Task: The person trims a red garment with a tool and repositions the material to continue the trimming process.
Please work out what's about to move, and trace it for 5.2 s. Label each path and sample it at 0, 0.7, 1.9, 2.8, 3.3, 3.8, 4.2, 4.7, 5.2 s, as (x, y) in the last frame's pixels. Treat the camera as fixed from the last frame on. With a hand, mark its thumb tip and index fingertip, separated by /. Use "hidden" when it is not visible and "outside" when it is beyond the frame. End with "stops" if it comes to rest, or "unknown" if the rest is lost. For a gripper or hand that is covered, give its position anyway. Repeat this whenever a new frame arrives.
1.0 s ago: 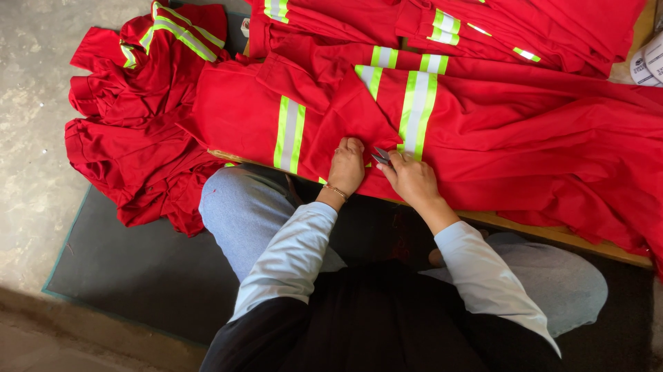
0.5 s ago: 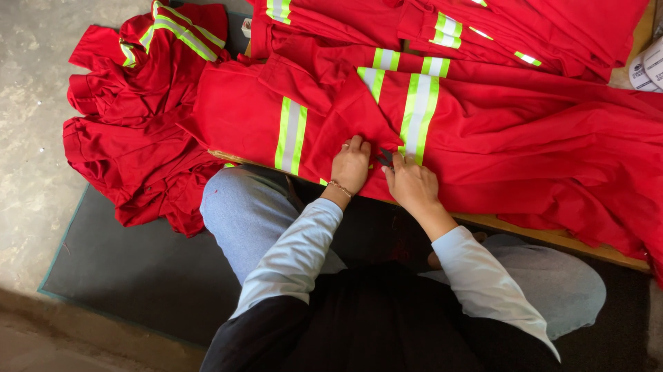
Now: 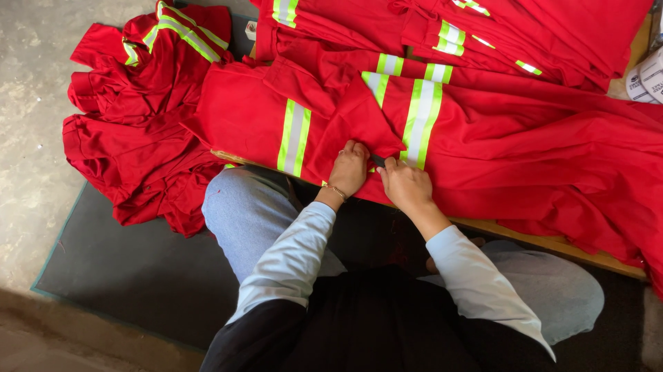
small black thread snips: (379, 162) (372, 170) (372, 168) (371, 168) (371, 169) (395, 169) (419, 157) (397, 145) (443, 137)
left hand: (364, 160)/(362, 157) (348, 148)/(351, 151) (352, 161)/(348, 160) (353, 158)/(349, 159) (341, 146)/(344, 150) (365, 171)/(360, 157) (356, 162)/(358, 157) (361, 157)/(360, 148) (371, 160)/(374, 154)
right hand: (382, 172)/(392, 167) (374, 179)/(381, 172) (375, 179)/(382, 172) (374, 176)/(381, 171) (374, 178)/(380, 173) (389, 174)/(397, 163) (418, 165)/(418, 148) (388, 143)/(394, 150) (439, 139)/(447, 125)

